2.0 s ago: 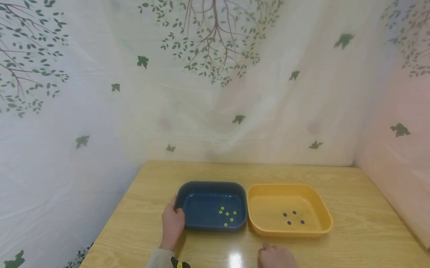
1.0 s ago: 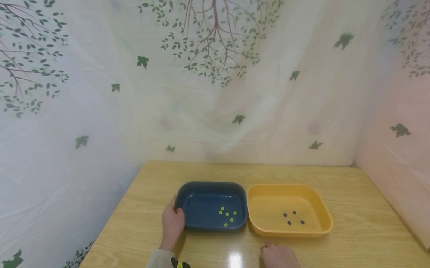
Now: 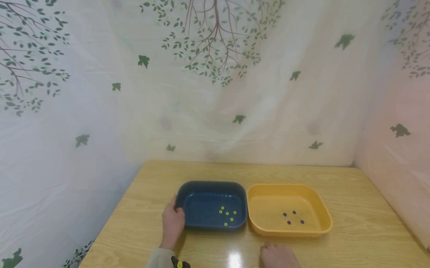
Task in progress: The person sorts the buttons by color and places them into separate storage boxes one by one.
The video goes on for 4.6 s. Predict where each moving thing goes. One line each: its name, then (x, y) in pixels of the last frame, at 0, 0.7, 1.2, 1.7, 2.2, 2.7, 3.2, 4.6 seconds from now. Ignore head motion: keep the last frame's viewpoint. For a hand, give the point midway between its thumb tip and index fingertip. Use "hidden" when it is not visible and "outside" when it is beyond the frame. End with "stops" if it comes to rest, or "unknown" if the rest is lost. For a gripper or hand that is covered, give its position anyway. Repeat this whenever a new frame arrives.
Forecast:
right hand: outside (273, 240) (279, 220) (279, 214) (277, 215) (278, 217) (276, 220) outside

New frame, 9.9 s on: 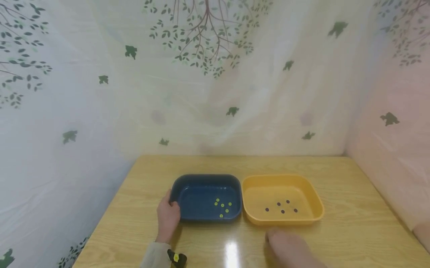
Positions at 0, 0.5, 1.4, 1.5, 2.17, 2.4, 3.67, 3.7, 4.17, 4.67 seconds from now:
right hand: (269, 254) (293, 202) (291, 203) stops

